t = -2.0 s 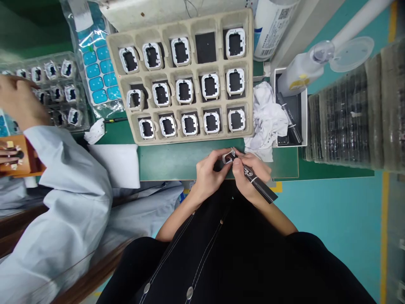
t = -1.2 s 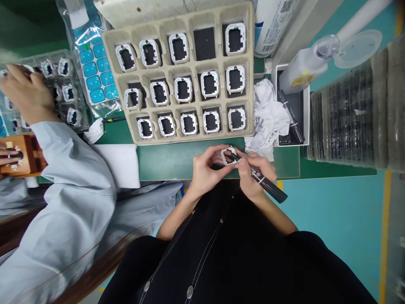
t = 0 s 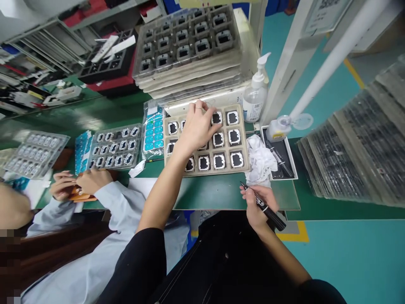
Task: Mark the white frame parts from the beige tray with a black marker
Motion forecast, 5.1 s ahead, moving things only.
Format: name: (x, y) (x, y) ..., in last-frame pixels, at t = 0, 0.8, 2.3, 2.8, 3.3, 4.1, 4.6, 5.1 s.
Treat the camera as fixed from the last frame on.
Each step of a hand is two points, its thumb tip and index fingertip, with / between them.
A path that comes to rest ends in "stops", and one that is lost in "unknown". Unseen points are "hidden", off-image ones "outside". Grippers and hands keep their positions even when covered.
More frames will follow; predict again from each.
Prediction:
black marker: (265, 208) (263, 206) (255, 206) (254, 209) (253, 212) (259, 211) (258, 205) (260, 211)
white frame part: (232, 117) (234, 120) (229, 190) stops
left hand: (219, 125)/(216, 110) (232, 122)/(236, 117) (235, 195)/(231, 184) (234, 195)/(233, 186) (233, 195)/(233, 187) (238, 198)/(231, 184) (237, 197)/(229, 184) (238, 197)/(229, 181)
right hand: (245, 189)/(250, 187) (244, 189)/(247, 188) (234, 188)/(234, 192) (235, 189)/(233, 193) (235, 191)/(233, 194) (237, 193)/(238, 195) (236, 188)/(238, 193) (237, 194)/(238, 197)

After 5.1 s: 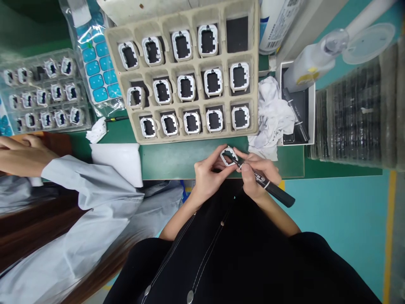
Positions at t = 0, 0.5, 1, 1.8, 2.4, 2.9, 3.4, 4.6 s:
black marker: (269, 186) (282, 182) (275, 177) (278, 174) (277, 175) (274, 171) (272, 172) (277, 173)
white frame part: (208, 40) (208, 40) (208, 40) (208, 40) (210, 12) outside hidden hidden
white frame part: (230, 157) (219, 156) (243, 28) (243, 28) (250, 0) outside hidden hidden
beige compartment tray: (185, 74) (185, 74) (185, 74) (185, 74) (167, 73) hidden hidden hidden
left hand: (239, 166)/(228, 146) (233, 165)/(219, 138) (242, 51)/(222, 23) (194, 137)/(203, 140) (154, 100)/(184, 118) unknown
right hand: (240, 165)/(242, 168) (262, 161)/(263, 165) (257, 158)/(257, 164) (259, 154)/(262, 160) (258, 154)/(260, 159) (256, 152)/(256, 158) (256, 153)/(254, 159) (259, 152)/(261, 154)

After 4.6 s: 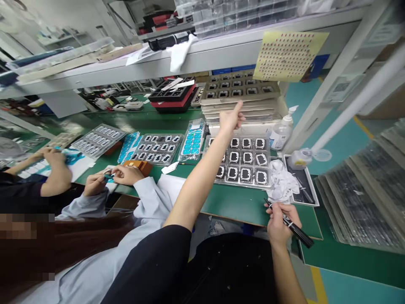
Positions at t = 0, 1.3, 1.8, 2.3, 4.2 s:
black marker: (291, 225) hidden hidden hidden (245, 193)
left hand: (249, 102)/(241, 118) (213, 171)/(210, 167) (212, 166)/(210, 160) unknown

